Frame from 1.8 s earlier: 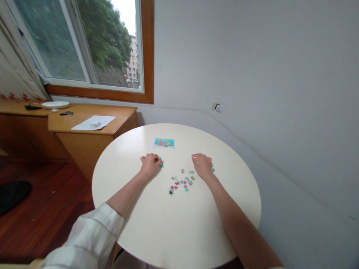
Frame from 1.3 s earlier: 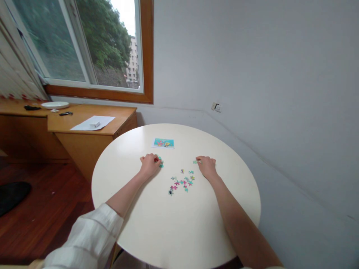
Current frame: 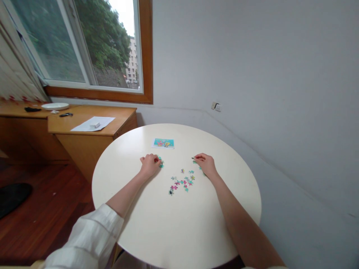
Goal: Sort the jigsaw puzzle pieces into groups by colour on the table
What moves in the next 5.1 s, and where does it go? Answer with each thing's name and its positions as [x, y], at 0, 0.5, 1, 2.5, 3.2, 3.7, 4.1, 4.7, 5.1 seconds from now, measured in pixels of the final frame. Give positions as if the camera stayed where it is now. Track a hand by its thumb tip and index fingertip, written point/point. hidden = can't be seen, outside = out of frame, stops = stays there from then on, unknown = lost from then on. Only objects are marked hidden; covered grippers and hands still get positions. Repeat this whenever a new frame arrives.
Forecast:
black and yellow puzzle piece: [193, 158] [191, 162] [187, 166] stops
turquoise puzzle piece: hidden hidden hidden hidden [195, 162] [192, 162] [191, 163] [184, 164] [175, 166]
left hand: [159, 160]/[158, 164] [159, 161]/[158, 164] [159, 161]/[158, 164] [160, 160]/[158, 164] [159, 161]/[158, 164] [159, 160]/[158, 164] [159, 161]/[158, 164] [160, 159]/[161, 163] [172, 164]/[171, 168]
right hand: [193, 158]/[195, 159] [192, 159]/[191, 159] [187, 164]/[185, 163] [194, 162]/[195, 161] [194, 163]/[195, 161] [193, 160]/[192, 160] [191, 160]/[190, 161] [184, 163]/[184, 163] [175, 164]/[177, 164]

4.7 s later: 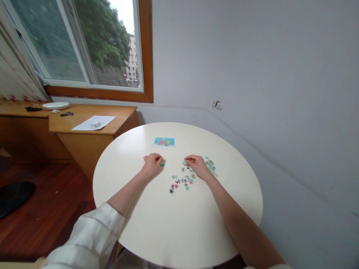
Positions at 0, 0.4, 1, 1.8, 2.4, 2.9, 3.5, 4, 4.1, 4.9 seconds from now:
turquoise puzzle piece: [185, 162] [176, 165] [153, 157] [148, 166] [147, 166] [147, 166] hidden hidden hidden hidden
green patterned puzzle piece: hidden hidden hidden hidden [203, 162] [201, 162] [182, 166] [178, 170] stops
left hand: [161, 158]/[162, 162] [172, 162]/[172, 166] [155, 154]/[155, 158] [149, 166]/[145, 167] [149, 164]/[142, 162] [151, 156]/[146, 157] [157, 157]/[154, 160] stops
right hand: [185, 162]/[185, 161] [175, 163]/[178, 163] [189, 158]/[188, 159] [207, 154]/[206, 154] [202, 161]/[204, 162] [202, 161]/[202, 160] [181, 166]/[181, 165] [177, 169]/[177, 170] [177, 170]/[176, 170] [202, 160]/[200, 161]

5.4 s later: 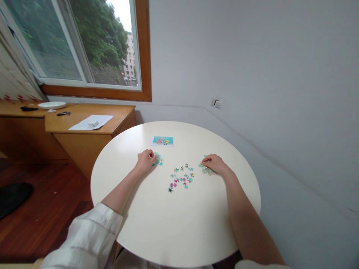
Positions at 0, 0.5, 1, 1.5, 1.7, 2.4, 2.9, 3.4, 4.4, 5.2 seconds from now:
pale multicoloured puzzle piece: [201, 165] [200, 164] [199, 163] [189, 163] [185, 168] [185, 171] stops
turquoise puzzle piece: hidden hidden hidden hidden hidden hidden hidden hidden [200, 163] [183, 160]
left hand: [155, 156]/[153, 159] [155, 156]/[153, 159] [155, 156]/[153, 159] [155, 156]/[153, 159] [155, 156]/[153, 159] [155, 156]/[153, 160] [155, 156]/[153, 160] [155, 156]/[153, 159] [155, 156]/[152, 159] [161, 155]/[161, 159]
right hand: [202, 164]/[203, 164] [201, 166]/[202, 165] [198, 163]/[200, 163] [189, 166]/[188, 165] [184, 169]/[185, 168] [184, 171]/[186, 171] [185, 171]/[188, 169] [186, 175]/[190, 173] [199, 165]/[200, 163] [184, 159]/[185, 158]

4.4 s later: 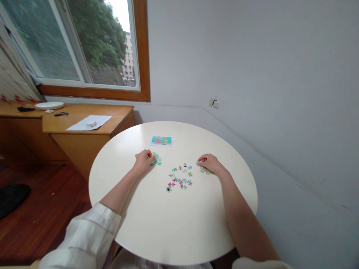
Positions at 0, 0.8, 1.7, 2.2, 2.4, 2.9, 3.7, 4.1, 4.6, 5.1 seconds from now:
turquoise puzzle piece: [198, 163] [181, 160] [156, 164] [155, 167] [154, 167] [154, 165] hidden hidden hidden hidden
left hand: [154, 156]/[151, 159] [160, 155]/[160, 159] [156, 163]/[151, 167] [154, 165]/[151, 169] [154, 165]/[150, 170] [153, 166]/[147, 168] [155, 156]/[150, 162] stops
right hand: [198, 165]/[198, 163] [182, 159]/[183, 158] [181, 158]/[182, 158] [182, 158]/[182, 158] [181, 159]/[182, 159] [184, 157]/[183, 157] [204, 157]/[203, 156] [202, 157]/[203, 157] stops

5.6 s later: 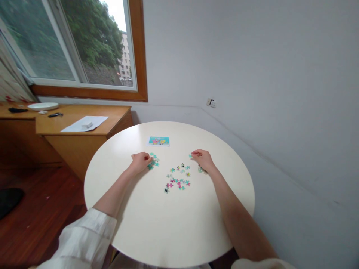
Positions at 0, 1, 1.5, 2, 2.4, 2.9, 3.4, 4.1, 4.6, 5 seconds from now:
light green puzzle piece: [191, 156] [183, 167] [188, 168] stops
dark patterned puzzle piece: hidden hidden hidden [200, 159] [199, 152] [195, 154] [195, 155] [188, 162] stops
right hand: [191, 156]/[191, 155] [183, 168]/[184, 167] [202, 161]/[202, 161] [200, 160]/[201, 160] [199, 152]/[202, 153] [196, 155]/[196, 154] [195, 155]/[194, 154] [188, 161]/[187, 161] [187, 162]/[185, 158] [204, 154]/[200, 153]

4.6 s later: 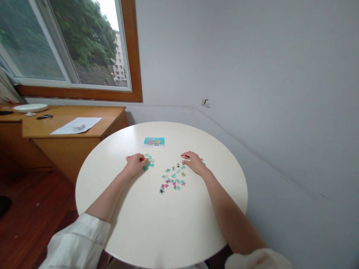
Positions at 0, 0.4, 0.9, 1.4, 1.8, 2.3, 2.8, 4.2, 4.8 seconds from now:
blue-green puzzle piece: hidden hidden hidden [199, 157] [199, 158] [197, 156] [188, 168] stops
right hand: [183, 162]/[180, 158] [199, 153]/[195, 153] [198, 158]/[200, 159] [199, 158]/[198, 157] [200, 158]/[200, 160] [197, 154]/[197, 155] [187, 169]/[186, 168] [198, 157]/[198, 158] [196, 166]/[196, 165]

